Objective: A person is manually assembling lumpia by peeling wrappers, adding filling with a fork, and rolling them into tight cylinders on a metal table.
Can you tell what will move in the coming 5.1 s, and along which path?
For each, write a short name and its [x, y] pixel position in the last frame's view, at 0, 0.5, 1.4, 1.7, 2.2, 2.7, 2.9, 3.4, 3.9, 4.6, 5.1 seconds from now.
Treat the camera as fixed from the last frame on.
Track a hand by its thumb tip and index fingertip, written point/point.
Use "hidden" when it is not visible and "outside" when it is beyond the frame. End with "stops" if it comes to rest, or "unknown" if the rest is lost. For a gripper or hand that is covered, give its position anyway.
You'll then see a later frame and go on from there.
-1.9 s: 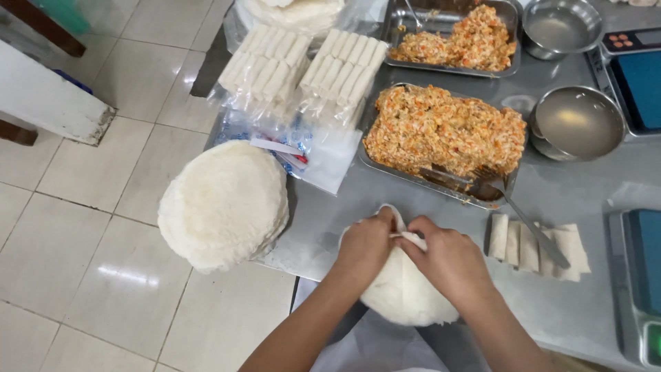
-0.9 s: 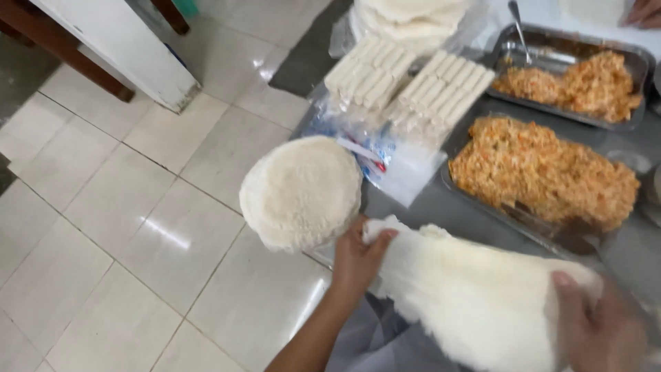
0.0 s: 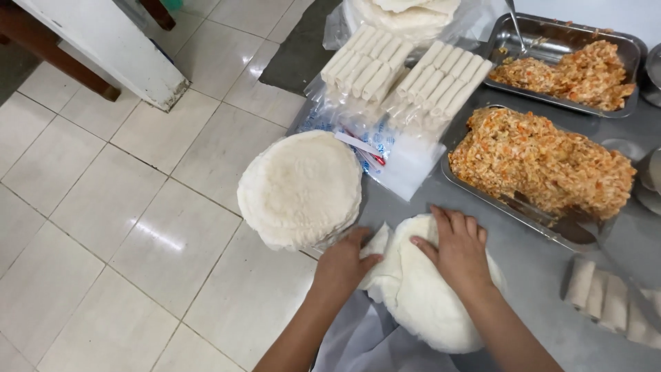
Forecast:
metal fork: [620, 271] [620, 271] [620, 271] [609, 251] [602, 221] [557, 199] [556, 207] [557, 210] [547, 223] [540, 315] [513, 292]
thin stack of round wrappers: [439, 287] [431, 272] [302, 185] stops
lumpia wrapper: [378, 256] [310, 263] [488, 275] [483, 264] stops
left hand: [378, 257]/[368, 233] [271, 261]/[277, 252] [445, 314]/[462, 303] [425, 222]/[448, 215] [449, 239]/[467, 231] [452, 221]/[458, 215] [450, 221]/[455, 218] [451, 180]/[442, 169] [440, 193]/[436, 172] [468, 306]/[461, 302] [465, 307]/[461, 304]
right hand: [416, 240]/[434, 209] [465, 237]/[463, 235] [620, 276]/[638, 265] [618, 277]/[616, 251] [635, 283]/[612, 229] [557, 244]/[534, 207] [546, 236]/[526, 215] [593, 255]/[550, 215] [577, 261]/[550, 229] [582, 346]/[541, 321] [548, 333]/[520, 300]

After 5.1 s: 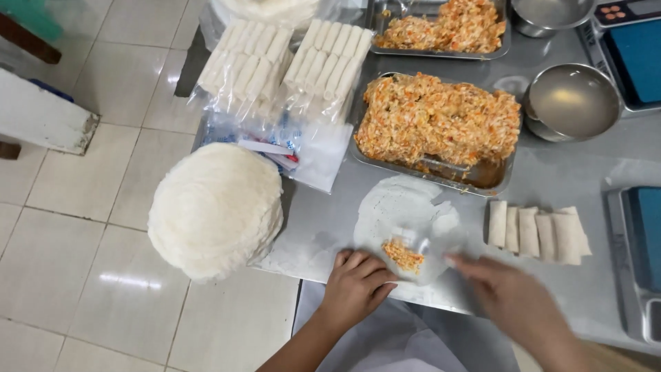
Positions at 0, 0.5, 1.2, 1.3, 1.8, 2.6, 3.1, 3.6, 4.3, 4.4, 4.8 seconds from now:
metal fork: [439, 252] [495, 176] [516, 216] stops
lumpia wrapper: [407, 231] [410, 228] [391, 230] [401, 227] [410, 232] [403, 226] [392, 257] [390, 259] [391, 246] [391, 250] [395, 235]
left hand: [396, 281]/[393, 280] [396, 238]/[393, 238] [368, 246]/[366, 237] [368, 239]/[362, 248] [382, 254]/[408, 248] [385, 246]/[406, 243] [381, 286]/[392, 280] [387, 287]/[384, 269] [389, 264]/[393, 246] [381, 260]/[384, 243] [380, 243]/[395, 229]
right hand: [474, 282]/[446, 258] [515, 191]/[488, 164] [405, 255]/[399, 243] [375, 260]/[370, 250] [420, 264]/[419, 238] [553, 154]/[562, 127] [400, 283]/[386, 233] [393, 287]/[393, 276] [396, 264]/[392, 241] [401, 265]/[401, 248] [414, 252]/[398, 230]

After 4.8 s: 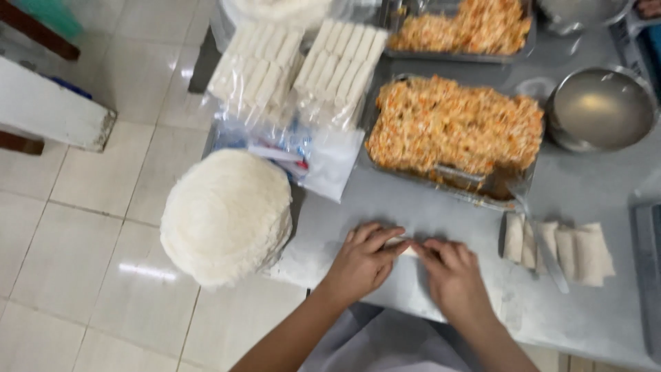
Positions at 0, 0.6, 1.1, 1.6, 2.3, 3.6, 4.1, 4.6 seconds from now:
metal fork: [537, 236] [532, 222] [488, 218] [484, 223] stops
lumpia wrapper: [409, 249] [573, 308] [526, 236] [528, 241] hidden hidden hidden hidden
bunch of rolled lumpia: [558, 249] [558, 249] [558, 249] [557, 246] [547, 243] outside stops
left hand: [393, 257]/[409, 244] [532, 262]/[545, 264] [497, 246]/[490, 244] [431, 253]/[446, 249] [532, 270]/[555, 230] [542, 360]/[538, 290] outside [309, 251]/[303, 239]
right hand: [429, 267]/[412, 244] [574, 334]/[585, 311] [529, 249]/[541, 233] [591, 261]/[606, 239] [543, 276]/[573, 229] unknown

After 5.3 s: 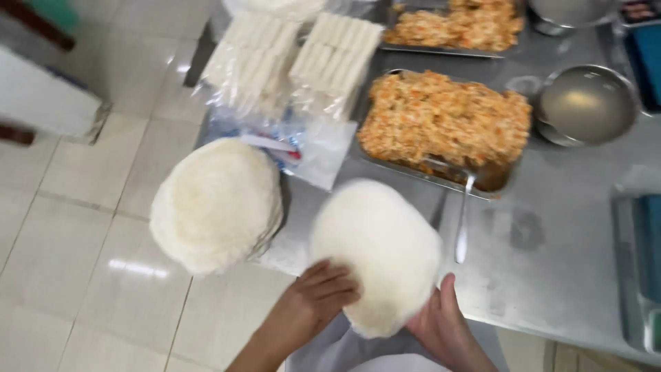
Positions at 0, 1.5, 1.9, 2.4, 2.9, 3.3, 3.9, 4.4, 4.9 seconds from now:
metal fork: [464, 215] [464, 215] [464, 215] [464, 215] [464, 215] [464, 215] [464, 215] [504, 187] [511, 179]
thin stack of round wrappers: [376, 254] [401, 241] [399, 237] [400, 248] [398, 270] [287, 269] [217, 212] stops
lumpia wrapper: hidden [436, 282] [433, 274] [430, 280] [428, 281] [382, 270] [405, 239] [419, 230] [419, 230]
left hand: [349, 303]/[360, 297] [428, 278]/[417, 280] [415, 264]/[418, 242] [402, 265]/[406, 251] [404, 265]/[408, 250] [247, 232]/[247, 232] [415, 263]/[423, 241] [386, 186]/[378, 169] [376, 162]/[365, 165]
right hand: [450, 276]/[399, 259] [436, 278]/[439, 291] [439, 273]/[440, 261] [442, 280]/[438, 258] [435, 258]/[435, 275] [424, 245]/[424, 250] [509, 255]/[510, 242] [541, 223]/[521, 196] [549, 214]/[522, 184]

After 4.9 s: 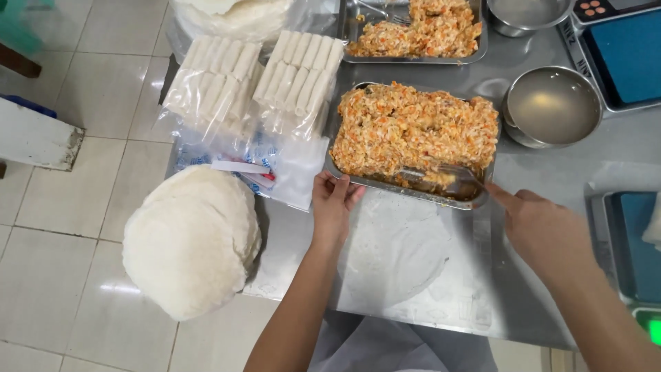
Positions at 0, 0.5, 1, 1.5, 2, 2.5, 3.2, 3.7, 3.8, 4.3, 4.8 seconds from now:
metal fork: [477, 182] [411, 255] [482, 190] [479, 195] [424, 292] [499, 212] stops
lumpia wrapper: [393, 248] [393, 248] [388, 245] [387, 259] [381, 256] [384, 229] [377, 232] [394, 236] [396, 235] [382, 235] [385, 276]
left hand: [345, 176]/[335, 179] [375, 296]/[377, 284] [379, 292]/[379, 286] [376, 317]/[375, 313] [374, 314]/[371, 311] [381, 255]/[382, 243] [345, 260]/[351, 253] [371, 265]/[397, 259] [377, 265]/[401, 258] [374, 266]/[389, 258] [385, 316]/[391, 306]
right hand: [518, 213]/[489, 186] [448, 284]/[425, 258] [538, 231]/[507, 204] [550, 221]/[496, 193] [469, 305]/[443, 291] [403, 260]/[399, 246] [362, 266]/[354, 261] [430, 269]/[429, 256] [427, 266]/[428, 258] [493, 205]/[488, 176] [404, 308]/[385, 253]

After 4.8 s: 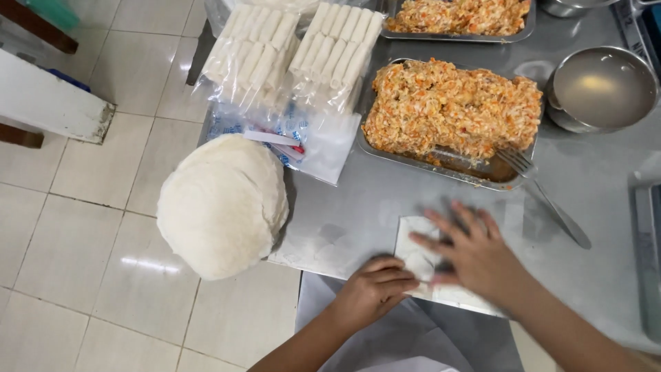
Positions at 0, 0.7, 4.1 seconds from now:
lumpia wrapper: [416, 253] [419, 249] outside
left hand: [413, 293]/[419, 284] [414, 276]/[412, 265] outside
right hand: [430, 289]/[416, 231] [421, 279]/[421, 263] outside

